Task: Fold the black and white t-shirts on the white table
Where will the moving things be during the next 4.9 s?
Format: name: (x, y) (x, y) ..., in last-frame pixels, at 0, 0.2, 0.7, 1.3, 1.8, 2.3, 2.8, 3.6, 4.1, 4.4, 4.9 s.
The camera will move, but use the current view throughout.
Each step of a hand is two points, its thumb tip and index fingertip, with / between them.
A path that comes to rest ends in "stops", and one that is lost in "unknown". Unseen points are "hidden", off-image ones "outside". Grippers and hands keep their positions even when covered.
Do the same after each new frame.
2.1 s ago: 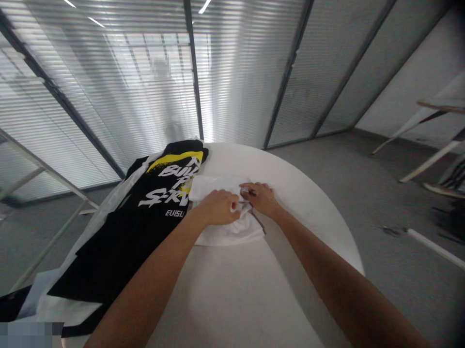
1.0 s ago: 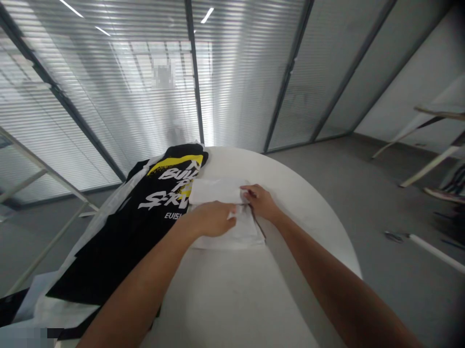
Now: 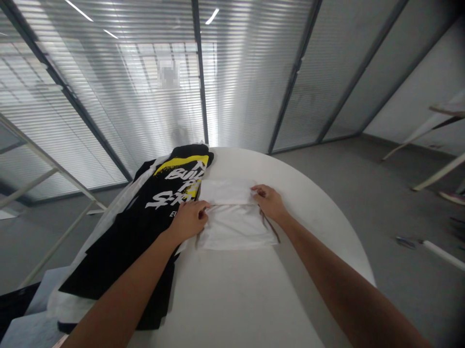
white t-shirt: (234, 213) (233, 215) (233, 216) (234, 227) (235, 225) (232, 201) (232, 208) (232, 209) (231, 218) stops
left hand: (203, 215)/(210, 210) (204, 219)/(211, 218) (199, 202)/(197, 191) (203, 197)/(203, 199) (203, 199)/(204, 202) (192, 194)/(195, 192) (207, 207)/(211, 198) (201, 208)/(207, 205) (203, 202)/(205, 202) (195, 197)/(199, 195) (205, 205)/(205, 201)
right hand: (257, 196)/(252, 189) (258, 196)/(253, 194) (251, 195)/(253, 183) (253, 190)/(251, 194) (253, 193)/(252, 190) (268, 191)/(266, 186) (255, 196)/(254, 195) (257, 193)/(255, 192) (252, 195)/(250, 190) (260, 191)/(257, 185) (253, 201)/(250, 195)

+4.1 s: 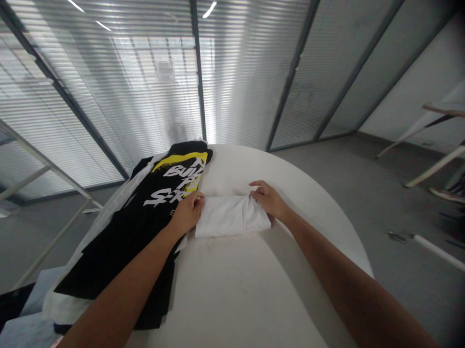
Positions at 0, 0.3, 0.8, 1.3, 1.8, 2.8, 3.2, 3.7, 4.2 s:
left hand: (203, 200)/(205, 199) (194, 194)/(198, 192) (205, 203)/(205, 198) (205, 201)/(203, 195) (202, 207)/(203, 199) (201, 200)/(203, 201) (191, 198)/(196, 195) (200, 203)/(202, 201) (198, 197)/(198, 192)
right hand: (252, 192)/(249, 186) (260, 188)/(257, 182) (253, 198)/(250, 192) (253, 194)/(251, 188) (261, 209)/(252, 187) (251, 193)/(249, 190) (261, 192)/(258, 187) (259, 201)/(252, 193) (259, 191)/(256, 189)

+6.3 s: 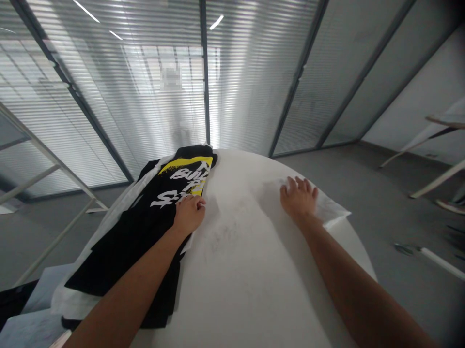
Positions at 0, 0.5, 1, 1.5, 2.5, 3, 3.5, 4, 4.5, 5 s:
black t-shirt with yellow and white print: (150, 224) (150, 224) (150, 224) (157, 237) (209, 234) (216, 236) (222, 234) (216, 241) (211, 238) (205, 231)
left hand: (200, 207)/(204, 204) (200, 207)/(205, 205) (148, 203)/(142, 202) (138, 224)/(136, 227) (298, 238)/(301, 231) (204, 247)/(204, 244) (218, 259)/(220, 264) (201, 202)/(202, 203) (188, 191)/(189, 185) (173, 181)/(173, 173)
right hand: (284, 186)/(287, 178) (247, 207)/(246, 194) (247, 206)/(247, 194) (247, 206)/(247, 194) (264, 192)/(255, 193) (248, 205)/(248, 204) (276, 197)/(277, 200) (251, 208)/(240, 195) (251, 204)/(257, 198) (237, 188)/(230, 184)

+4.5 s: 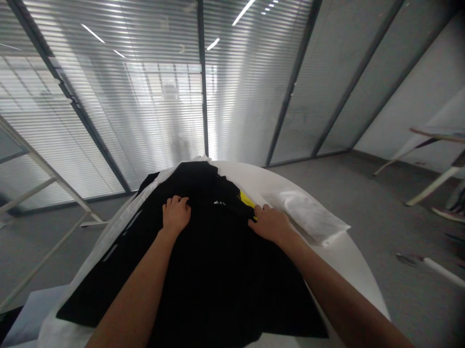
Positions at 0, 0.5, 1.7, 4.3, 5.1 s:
black t-shirt with yellow and white print: (212, 256) (206, 250) (213, 248) (207, 242) (208, 242)
left hand: (187, 205)/(188, 199) (173, 196)/(172, 187) (189, 205)/(191, 197) (158, 171)/(154, 170) (192, 190)/(192, 187)
right hand: (250, 219)/(257, 212) (236, 201)/(229, 197) (256, 172)/(257, 170) (224, 198)/(225, 195) (224, 198)/(225, 195)

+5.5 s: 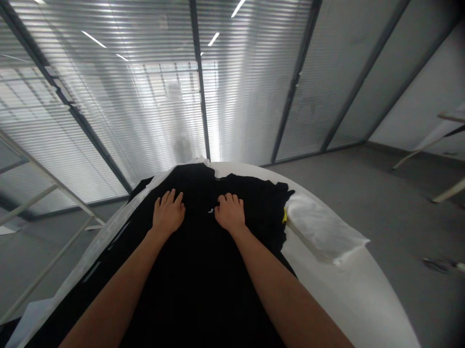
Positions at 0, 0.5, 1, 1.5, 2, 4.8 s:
black t-shirt with yellow and white print: (200, 256) (200, 259) (208, 259) stops
right hand: (218, 206)/(219, 201) (225, 200)/(221, 198) (282, 187)/(281, 189) (282, 195)/(282, 188) (283, 190)/(287, 192) (266, 190)/(272, 192)

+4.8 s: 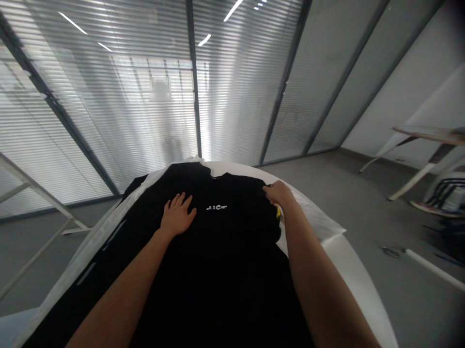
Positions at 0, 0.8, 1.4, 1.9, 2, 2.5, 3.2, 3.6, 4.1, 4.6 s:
black t-shirt with yellow and white print: (209, 256) (209, 257) (209, 255) (208, 256) (208, 256) (209, 256) (208, 256) (208, 255) (209, 251) (199, 256)
right hand: (262, 188)/(266, 190) (257, 188)/(255, 182) (240, 188)/(237, 179) (235, 194)/(237, 187) (240, 192)/(240, 186) (253, 189)/(249, 190) (264, 199)/(256, 194) (257, 199)/(248, 189) (250, 195)/(239, 179) unknown

